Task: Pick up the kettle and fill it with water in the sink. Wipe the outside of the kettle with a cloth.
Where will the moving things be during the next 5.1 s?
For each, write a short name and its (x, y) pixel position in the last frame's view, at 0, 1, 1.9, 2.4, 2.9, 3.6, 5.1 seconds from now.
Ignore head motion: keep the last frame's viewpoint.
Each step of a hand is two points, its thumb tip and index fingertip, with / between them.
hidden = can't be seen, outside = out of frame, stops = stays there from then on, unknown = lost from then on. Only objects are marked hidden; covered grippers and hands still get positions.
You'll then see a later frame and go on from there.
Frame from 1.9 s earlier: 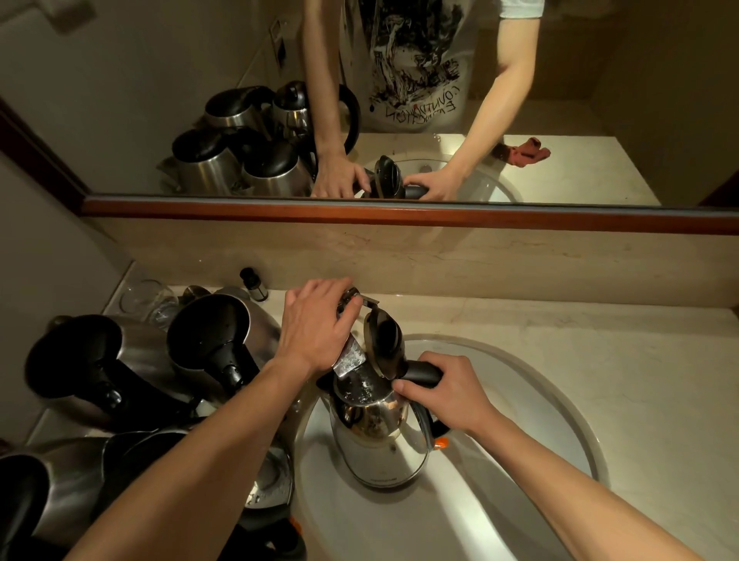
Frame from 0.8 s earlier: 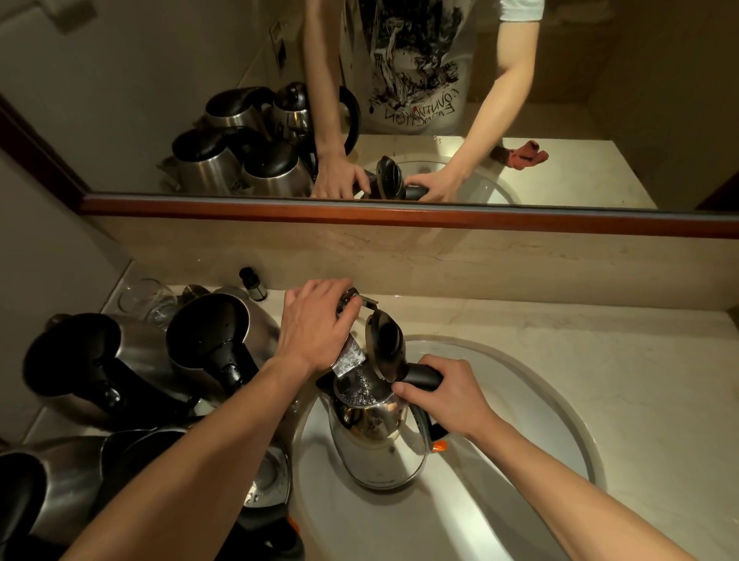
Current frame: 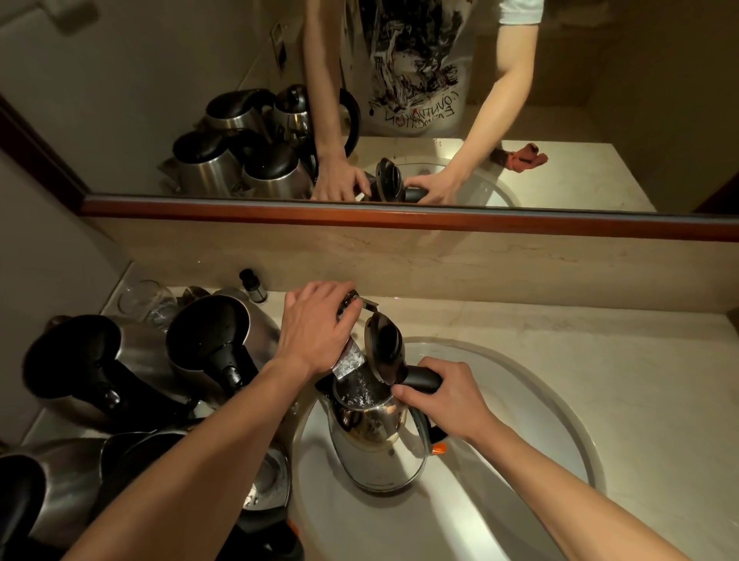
shiny steel kettle with black lid: (376, 422) (376, 422) (431, 436) outside hidden outside outside
left hand: (359, 297)/(354, 284) (360, 299)/(363, 304) (381, 263)/(392, 241) outside outside outside outside
right hand: (392, 389)/(414, 391) (392, 386)/(412, 388) (452, 429)/(478, 431) (716, 507)/(702, 481) outside outside outside

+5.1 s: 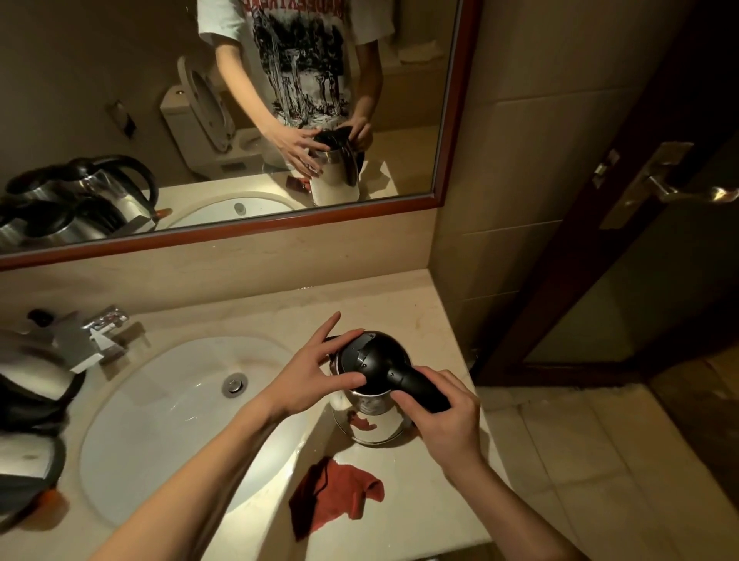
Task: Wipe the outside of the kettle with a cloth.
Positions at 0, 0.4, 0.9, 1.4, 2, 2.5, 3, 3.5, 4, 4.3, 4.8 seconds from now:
shiny steel kettle with black lid: (374, 386) (366, 417) stops
red cloth: (333, 494) (333, 494) (340, 485) (336, 485) (350, 473) (354, 442) (339, 449) (331, 422) (316, 420) (307, 417) (317, 428)
left hand: (368, 382)/(367, 330) (323, 387)/(314, 350) (336, 521)/(321, 476) (296, 479)/(297, 459) (311, 465)/(330, 463) (298, 451)/(285, 459) (269, 421)/(268, 434) (266, 466)/(263, 408) (256, 431)/(251, 435) (227, 412)/(226, 420) (283, 421)/(298, 405)
right hand: (395, 392)/(408, 369) (387, 434)/(416, 392) (361, 493)/(365, 471) (343, 457)/(346, 460) (342, 441)/(345, 448) (364, 405)/(363, 419) (348, 446)/(359, 415) (387, 391)/(373, 368) (370, 409)/(362, 409) (362, 417)/(358, 410) (315, 417)/(311, 427)

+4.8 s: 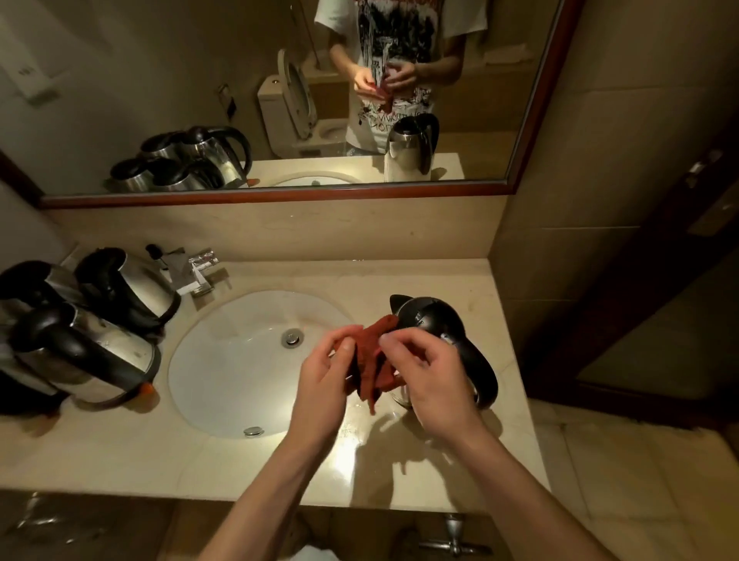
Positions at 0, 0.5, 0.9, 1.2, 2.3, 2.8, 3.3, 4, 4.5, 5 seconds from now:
shiny steel kettle with black lid: (434, 342) (403, 346) (407, 336) (414, 338) (432, 343) (427, 341) (432, 334) stops
red cloth: (374, 359) (336, 352) (376, 314) (375, 345) (434, 372) (383, 376) (440, 294) (429, 299) (462, 332) (488, 347)
left hand: (351, 339)/(364, 331) (325, 344)/(333, 334) (387, 323)/(386, 302) (379, 346)/(377, 332) (473, 387)/(437, 362) (387, 383)/(384, 362) (432, 295)/(439, 278) (415, 310)/(436, 292) (470, 353)/(473, 333) (498, 320)/(488, 294)
right hand: (381, 335)/(375, 346) (410, 328)/(430, 304) (414, 351)/(433, 301) (426, 361)/(442, 303) (487, 300)/(450, 305) (437, 342)/(450, 303) (421, 358)/(446, 297) (421, 353)/(462, 287) (489, 385)/(475, 315) (467, 363)/(479, 304)

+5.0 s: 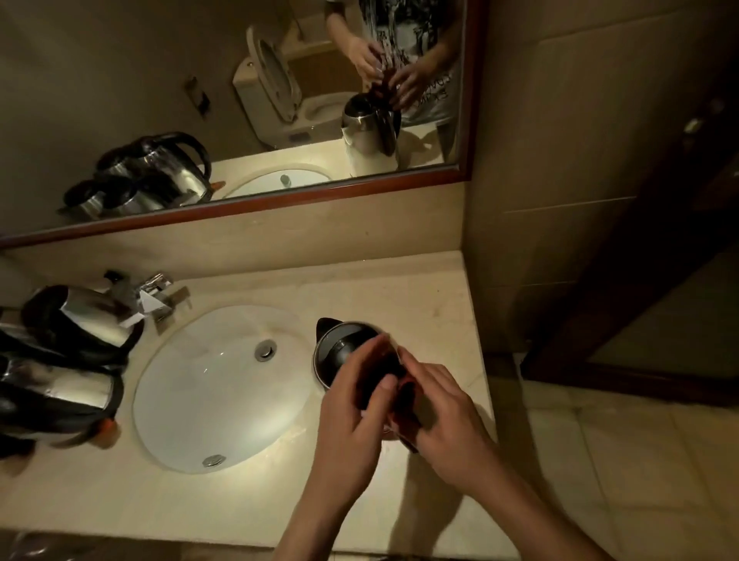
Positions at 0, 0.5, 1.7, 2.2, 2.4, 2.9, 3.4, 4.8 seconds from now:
shiny steel kettle with black lid: (358, 370) (364, 367) (371, 375) (352, 386) (345, 390) (327, 400) (324, 393) (332, 379)
red cloth: (395, 399) (458, 347) (415, 358) (396, 364) (389, 366) (370, 372) (367, 367) (305, 403)
left hand: (394, 374)/(392, 335) (401, 379)/(328, 340) (363, 432)/(354, 332) unknown
right hand: (382, 412)/(395, 340) (451, 346)/(457, 334) (434, 362)/(403, 340) unknown

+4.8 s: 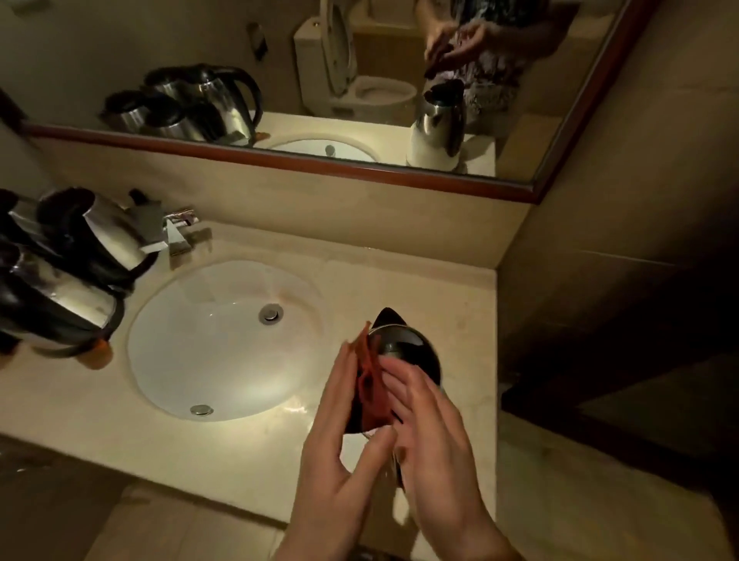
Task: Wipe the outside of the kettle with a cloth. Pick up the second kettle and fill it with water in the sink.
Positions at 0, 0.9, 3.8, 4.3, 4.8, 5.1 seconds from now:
shiny steel kettle with black lid: (402, 368) (381, 375) (447, 281) (450, 261) stops
red cloth: (368, 384) (348, 359) hidden hidden hidden (332, 460)
left hand: (393, 426)/(359, 345) (321, 331)/(362, 339) (422, 258)/(424, 238) (435, 239)/(431, 244) (436, 236)/(417, 223) (404, 271)/(385, 230)
right hand: (396, 374)/(370, 361) (403, 334)/(419, 324) (489, 291)/(485, 272) (496, 259)/(487, 247) (488, 255)/(506, 242) (425, 272)/(452, 240)

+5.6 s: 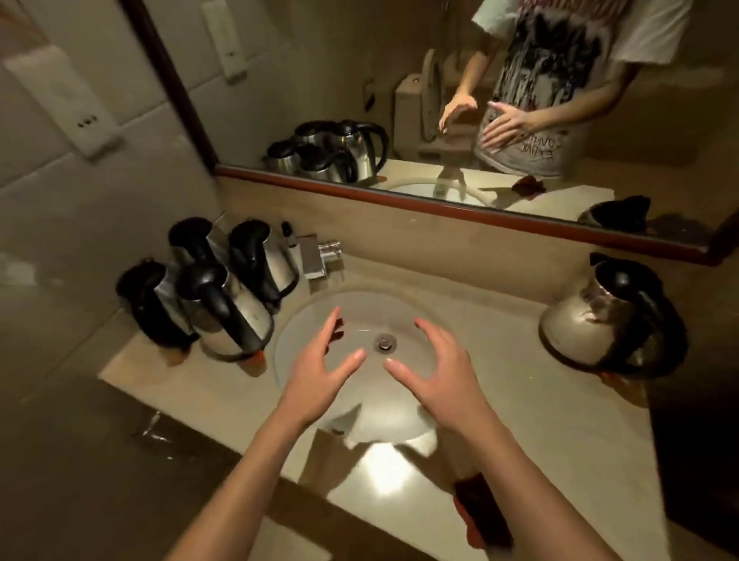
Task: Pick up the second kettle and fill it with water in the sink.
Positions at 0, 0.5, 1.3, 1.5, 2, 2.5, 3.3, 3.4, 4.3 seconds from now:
shiny steel kettle with black lid: (224, 310) (224, 310) (243, 320) (247, 322) (320, 322) (329, 341) (342, 343) (342, 341) (340, 336)
left hand: (370, 347)/(340, 303) (186, 334)/(170, 294) (201, 287)/(199, 266) (192, 286)/(198, 263) (271, 291)/(265, 244) (300, 298)/(307, 248) (339, 245)/(350, 232) (340, 250)/(352, 236) (341, 252)/(347, 245)
right hand: (387, 360)/(412, 317) (215, 342)/(268, 302) (198, 293)/(216, 321) (205, 296)/(223, 326) (292, 309)/(300, 334) (298, 325)/(315, 349) (316, 314)/(326, 343) (318, 317)/(324, 330) (314, 313)/(346, 301)

